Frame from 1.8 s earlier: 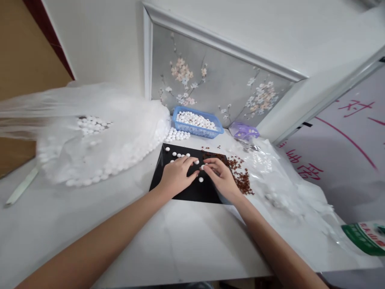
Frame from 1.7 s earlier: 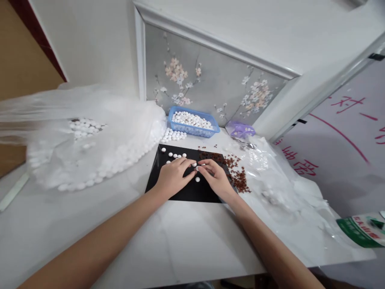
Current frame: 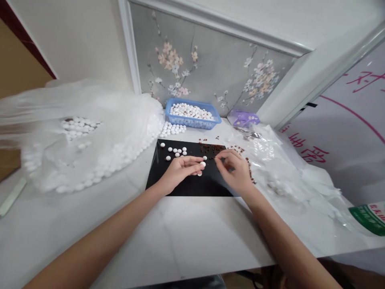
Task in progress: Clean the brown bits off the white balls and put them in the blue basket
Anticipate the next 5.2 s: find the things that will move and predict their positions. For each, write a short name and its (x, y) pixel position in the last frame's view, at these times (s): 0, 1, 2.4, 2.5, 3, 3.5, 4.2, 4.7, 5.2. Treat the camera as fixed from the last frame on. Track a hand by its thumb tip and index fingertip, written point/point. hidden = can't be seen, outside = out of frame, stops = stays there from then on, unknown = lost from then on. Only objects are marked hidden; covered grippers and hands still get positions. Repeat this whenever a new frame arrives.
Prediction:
handful of white balls: (177, 151) (177, 151) (177, 151) (177, 151) (182, 158) (180, 156) (182, 155) (195, 111) hidden
left hand: (205, 167)/(205, 162) (203, 166)/(203, 166) (170, 154)/(171, 153) (169, 155)/(173, 153) (182, 148)/(184, 144) (176, 153)/(181, 146) (163, 149)/(169, 146) (157, 149)/(163, 146) (158, 148)/(164, 149)
right hand: (219, 160)/(216, 161) (205, 171)/(204, 165) (202, 167)/(199, 156) (203, 167)/(198, 155) (171, 169)/(181, 145) (176, 158)/(180, 154) (177, 155)/(184, 155) (189, 108)/(196, 113) (197, 106)/(200, 104)

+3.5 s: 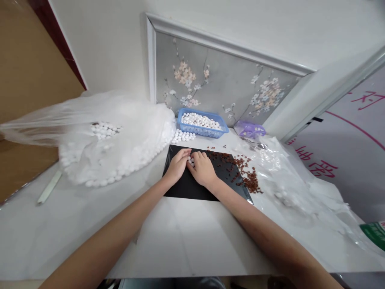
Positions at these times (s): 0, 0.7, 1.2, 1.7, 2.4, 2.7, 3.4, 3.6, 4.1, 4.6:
handful of white balls: (191, 161) (192, 160) (205, 119) hidden hidden hidden hidden hidden hidden hidden
white ball: hidden hidden (205, 171) (205, 171) (209, 127) hidden hidden hidden hidden hidden
white ball: hidden hidden hidden hidden hidden hidden (187, 150) (194, 158) stops
left hand: (188, 157)/(193, 151) (177, 152)/(182, 150) (171, 152)/(176, 150) (172, 152)/(178, 153) (173, 152)/(179, 153) (173, 152)/(179, 154) (186, 153)/(189, 146) (195, 159)/(197, 156) (196, 156)/(194, 154) (197, 155)/(196, 154)
right hand: (187, 162)/(191, 159) (188, 159)/(194, 160) (202, 117)/(207, 122) (207, 115)/(210, 113) (207, 128)/(211, 132) (204, 120)/(208, 117) (189, 146)/(188, 158) (196, 153)/(196, 165) (218, 162)/(214, 164) (215, 163)/(211, 162)

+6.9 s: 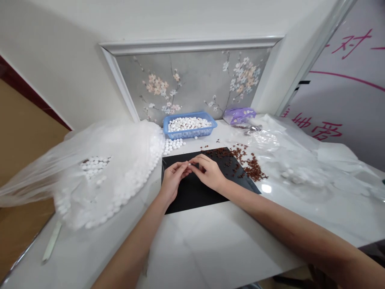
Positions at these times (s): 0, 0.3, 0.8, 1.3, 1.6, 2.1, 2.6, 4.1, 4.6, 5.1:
left hand: (188, 163)/(190, 165) (188, 163)/(189, 165) (186, 170)/(187, 170) (185, 170)/(186, 166) (189, 169)/(191, 160) (192, 166)/(191, 164) (194, 169)/(193, 167) stops
right hand: (191, 166)/(189, 165) (192, 167)/(189, 165) (190, 144)/(189, 140) (190, 139)/(191, 140) (185, 163)/(185, 170) (213, 157)/(210, 158) (213, 153)/(211, 154) (195, 170)/(193, 166) (195, 172)/(192, 170) (196, 172)/(196, 165)

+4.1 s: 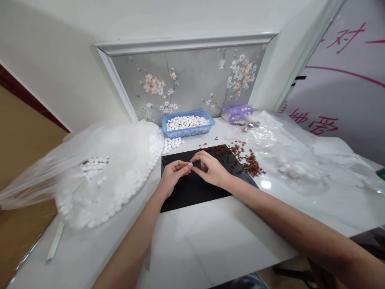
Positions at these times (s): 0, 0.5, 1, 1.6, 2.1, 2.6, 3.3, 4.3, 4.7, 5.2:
white ball: hidden hidden hidden hidden (184, 150) (187, 155) (191, 164) (191, 162) (194, 164) (195, 164)
right hand: (194, 167)/(192, 164) (194, 170)/(190, 168) (195, 170)/(195, 163) (187, 145)/(187, 142) (184, 149)/(187, 155) (191, 161)/(194, 170) (226, 147)/(223, 150) (196, 160)/(198, 160) (197, 159)/(198, 158) (198, 161)/(196, 163)

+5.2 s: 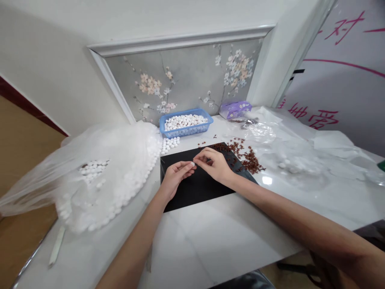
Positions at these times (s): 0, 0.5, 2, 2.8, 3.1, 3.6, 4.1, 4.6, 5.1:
white ball: (193, 164) (193, 163) (185, 169) hidden hidden hidden hidden hidden hidden
white ball: hidden hidden hidden hidden hidden hidden hidden (194, 170) (186, 164)
left hand: (193, 165)/(194, 164) (191, 164)/(193, 164) (189, 176)/(189, 176) (191, 176)/(191, 170) (183, 169)/(185, 169) (182, 168)/(185, 169) (181, 168)/(184, 169) (199, 171)/(199, 161) (188, 165)/(187, 157)
right hand: (196, 160)/(195, 162) (194, 166)/(192, 164) (175, 147)/(176, 144) (199, 161)/(201, 165) (202, 149)/(202, 149) (191, 148)/(189, 142) (187, 140)/(186, 139) (195, 167)/(196, 171) (223, 152)/(219, 153)

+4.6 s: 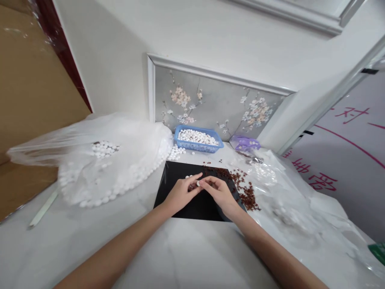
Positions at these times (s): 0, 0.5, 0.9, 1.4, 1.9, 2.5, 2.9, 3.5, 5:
white ball: (198, 183) (191, 174) (192, 175) (200, 180) (200, 181) (199, 183) (188, 170) hidden hidden
white ball: hidden (194, 153) (194, 153) (194, 153) (194, 153) (194, 153) (194, 153) (196, 169) (201, 180)
left hand: (202, 185)/(204, 176) (193, 177)/(194, 168) (196, 178)/(195, 175) (201, 182)/(201, 181) (202, 184)/(201, 182) (201, 185)/(200, 183) (189, 172)/(189, 170) (190, 182)/(193, 177) (202, 183)/(201, 181)
right hand: (200, 180)/(198, 184) (227, 176)/(222, 176) (221, 170)/(220, 173) (205, 179)/(205, 185) (204, 181)/(206, 186) (202, 182)/(205, 185) (196, 153)/(195, 156) (196, 169)/(196, 166) (207, 177)/(204, 178)

